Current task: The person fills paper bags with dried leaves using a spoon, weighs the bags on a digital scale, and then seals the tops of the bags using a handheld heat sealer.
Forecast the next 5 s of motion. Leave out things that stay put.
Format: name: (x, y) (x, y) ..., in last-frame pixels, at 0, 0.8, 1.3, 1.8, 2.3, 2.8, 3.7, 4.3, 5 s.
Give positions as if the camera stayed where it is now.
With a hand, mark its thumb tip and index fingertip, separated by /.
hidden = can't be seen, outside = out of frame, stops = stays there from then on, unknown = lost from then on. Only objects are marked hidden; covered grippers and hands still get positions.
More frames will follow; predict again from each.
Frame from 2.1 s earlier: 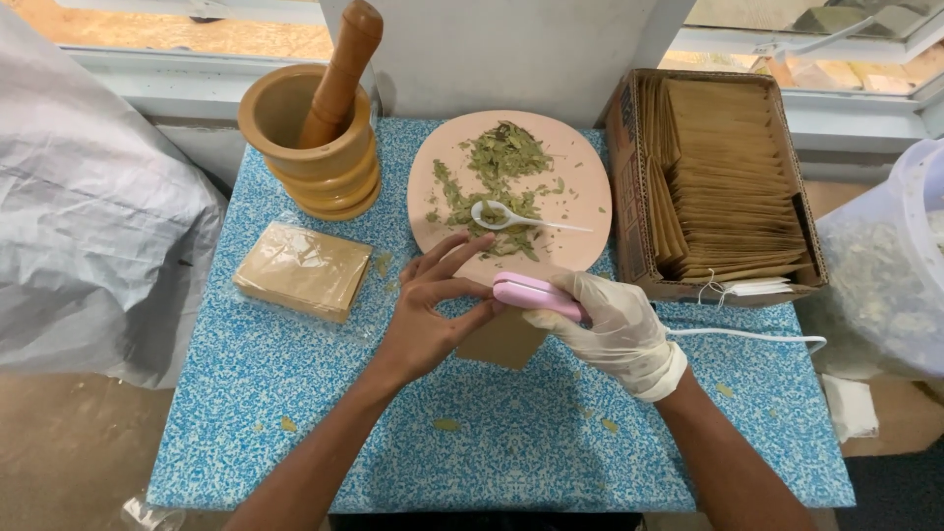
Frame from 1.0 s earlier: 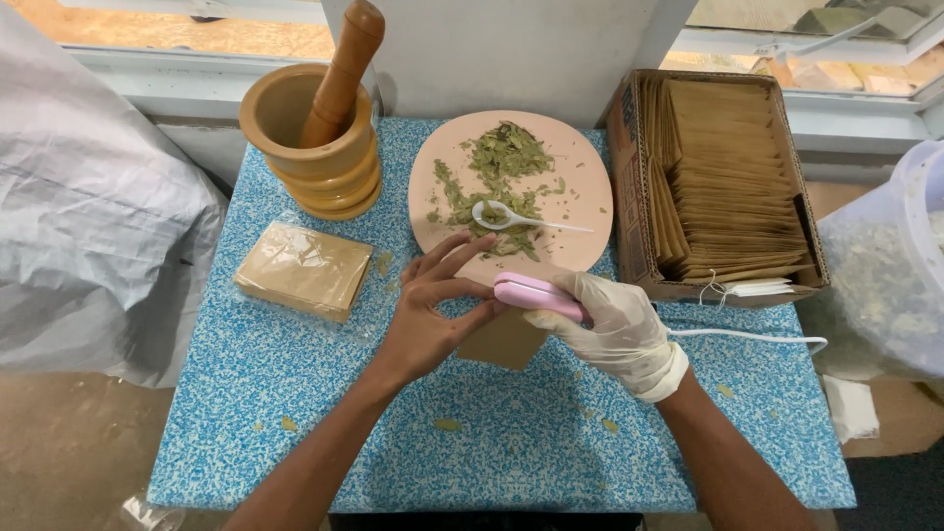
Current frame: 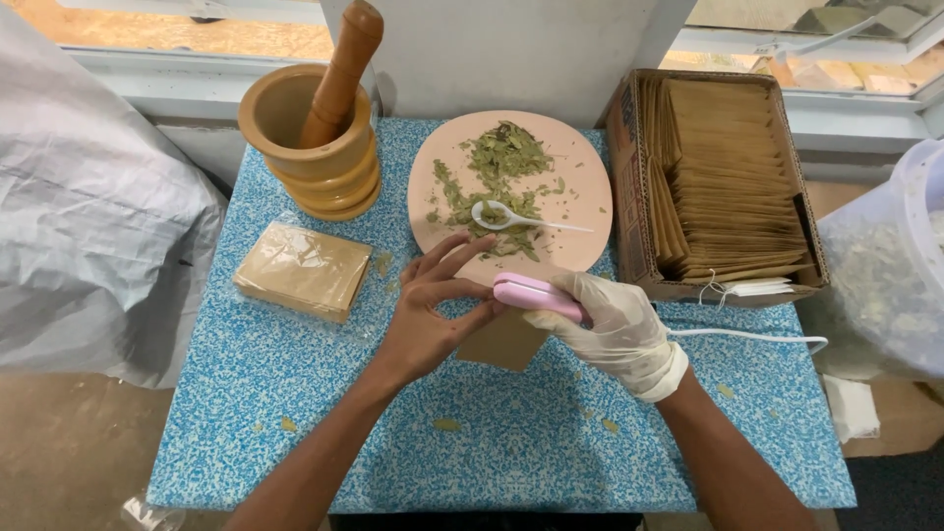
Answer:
pink handheld heat sealer: (543, 296) (543, 297) (544, 297) (547, 294) (655, 329) (722, 356) (754, 357) stops
brown paper pouch: (503, 333) (504, 335) (503, 336) (502, 332) (498, 309) (494, 303) (493, 297) (493, 316) (547, 334)
left hand: (509, 303)/(504, 297) (507, 305)/(504, 298) (507, 303)/(504, 298) (504, 303)/(502, 297) (477, 283)/(484, 279) (474, 275)/(479, 270) (472, 274)/(473, 270) (475, 274)/(476, 270) (521, 320)/(524, 291)
right hand: (531, 316)/(552, 284) (529, 315)/(549, 282) (527, 317)/(550, 281) (531, 312)/(554, 278) (630, 357)/(651, 296) (711, 377)/(726, 325) (502, 300)/(513, 257) (504, 302)/(511, 295) (519, 308)/(518, 316)

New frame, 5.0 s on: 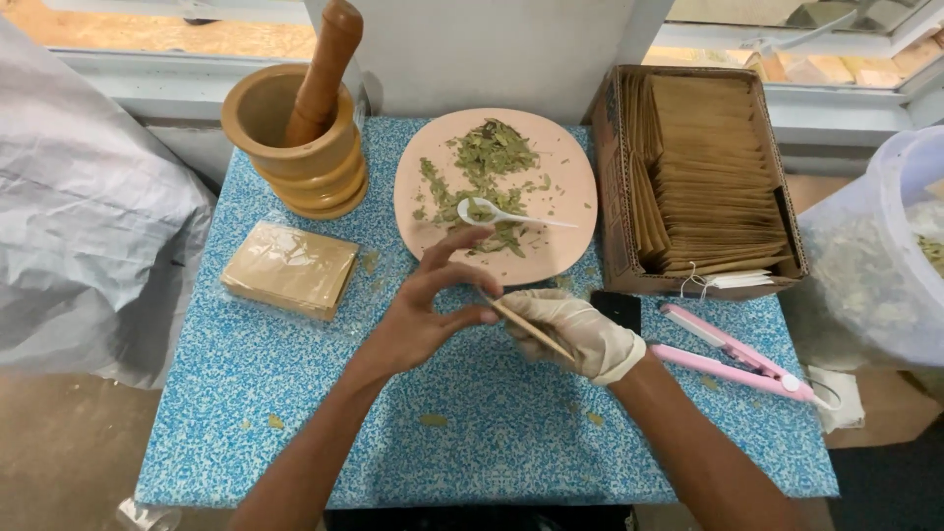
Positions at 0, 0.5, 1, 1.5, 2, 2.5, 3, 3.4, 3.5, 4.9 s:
brown paper pouch: (531, 327) (529, 301) (732, 167) (718, 174) (678, 189) (658, 188) (651, 184) hidden hidden hidden
left hand: (502, 312)/(505, 284) (524, 293)/(526, 276) (668, 237)/(677, 171) (656, 251)/(662, 209) (650, 237)/(652, 205) (647, 239)/(650, 204) (642, 231)/(651, 192) (646, 203)/(663, 172) (643, 202)/(658, 175) (670, 231)/(676, 198)
right hand: (505, 302)/(505, 310) (546, 335)/(543, 306) (762, 174)/(764, 168) (745, 178)/(749, 170) (698, 180)/(698, 174) (659, 192)/(668, 190) (649, 195)/(658, 193) (651, 198)/(661, 194) (646, 202)/(660, 196) (709, 216)/(718, 208)

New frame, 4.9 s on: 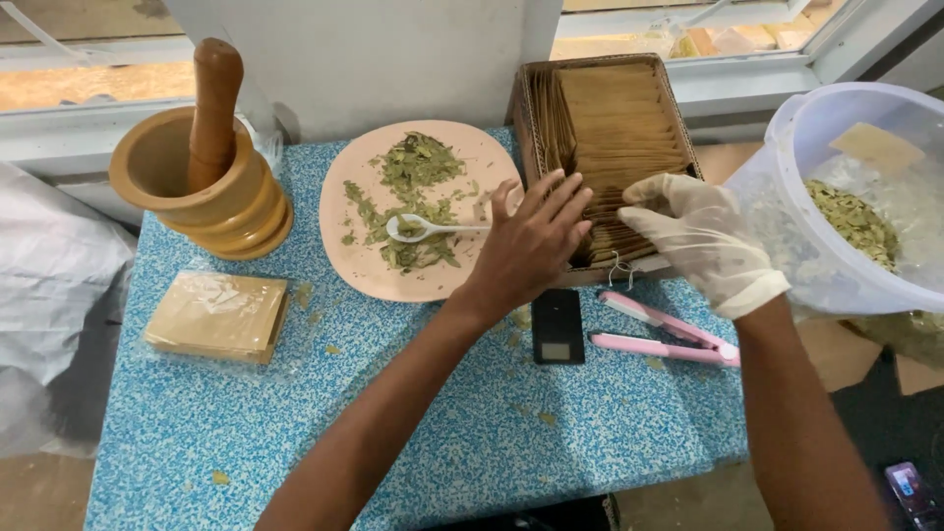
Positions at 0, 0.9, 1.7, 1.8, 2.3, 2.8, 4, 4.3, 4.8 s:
white tea bag with string: hidden (656, 265) (673, 243) (658, 242) (453, 284) (434, 324) (446, 313) (455, 313) (443, 327)
left hand: (588, 224)/(590, 191) (632, 259)/(629, 270) (653, 233)/(653, 234) (635, 229)/(633, 233) (447, 262)/(452, 261) (428, 303)/(437, 304) (423, 304)/(431, 302) (423, 307)/(435, 302) (394, 287)/(404, 270)
right hand: (622, 204)/(631, 195) (671, 279)/(663, 262) (697, 250)/(721, 243) (679, 242)/(741, 183) (441, 260)/(436, 236) (435, 309)/(428, 290) (450, 298)/(446, 284) (454, 290)/(461, 275) (435, 301)/(437, 297)

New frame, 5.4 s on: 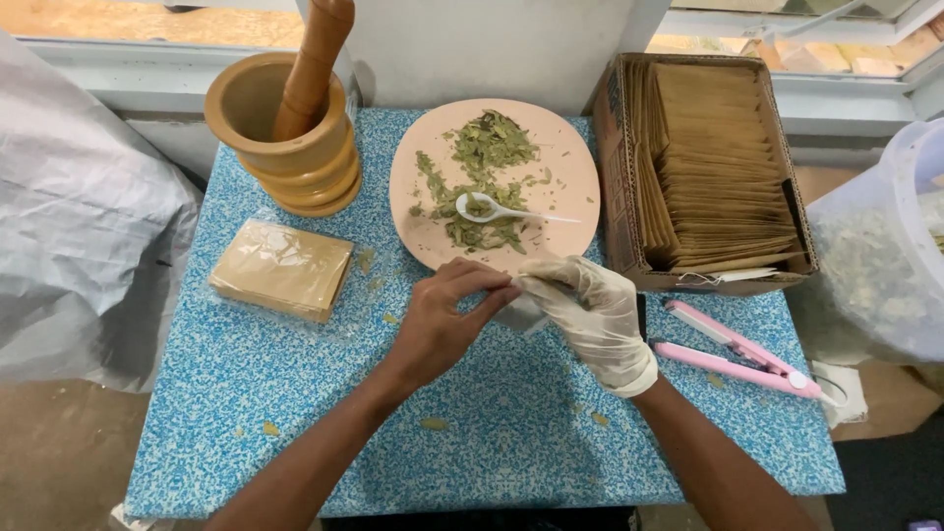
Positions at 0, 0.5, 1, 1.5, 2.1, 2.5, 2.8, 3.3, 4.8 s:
pink handheld heat sealer: (735, 355) (735, 355) (735, 355) (735, 355) (735, 355) (735, 355) (735, 355) (735, 355) (651, 314)
white tea bag with string: (524, 307) (527, 298) (526, 301) (527, 295) (525, 309) (525, 308) (524, 305) (519, 305) (512, 280)
left hand: (511, 294)/(511, 285) (521, 300)/(516, 262) (518, 297)/(512, 290) (525, 301)/(502, 238) (514, 299)/(515, 288) (512, 299)/(514, 283) (518, 298)/(517, 278) (512, 300)/(510, 288) (489, 283)/(493, 268)
right hand: (519, 279)/(520, 270) (521, 279)/(529, 273) (523, 278)/(526, 274) (520, 279)/(524, 275) (515, 279)/(520, 275) (518, 275)/(523, 273) (520, 277)/(523, 275) (518, 278)/(518, 268) (636, 338)/(623, 283)

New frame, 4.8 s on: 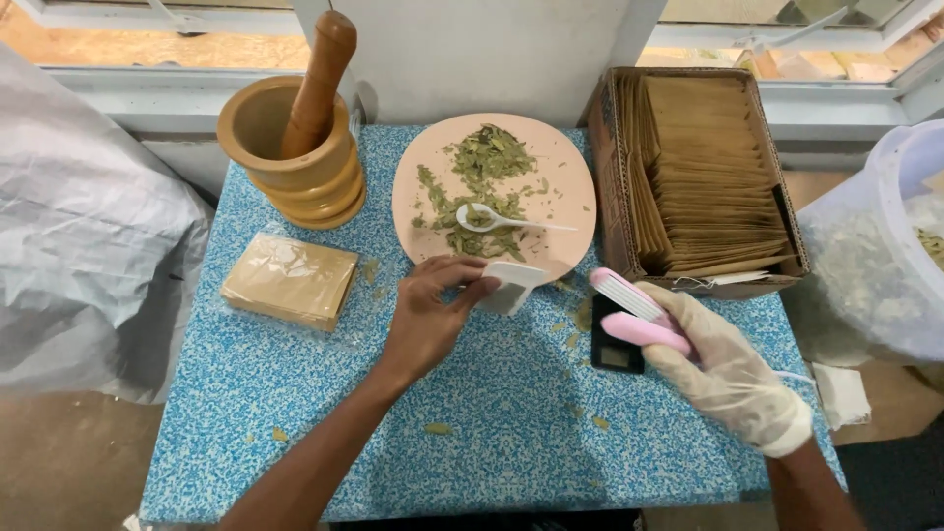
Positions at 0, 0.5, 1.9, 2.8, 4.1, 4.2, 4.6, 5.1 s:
pink handheld heat sealer: (645, 316) (546, 272) (543, 289) stops
white tea bag with string: (510, 286) (501, 283) (511, 306) (511, 310) stops
left hand: (488, 290)/(492, 275) (489, 287)/(490, 273) (501, 294)/(504, 293) (503, 297)/(505, 295) (507, 301)/(508, 292) (501, 298)/(503, 293) stops
right hand: (631, 339)/(618, 286) (541, 299)/(557, 229) (532, 312)/(548, 268) (529, 314)/(547, 269) (512, 311)/(523, 272) (524, 312)/(537, 277) (516, 312)/(528, 276) (513, 310)/(525, 274)

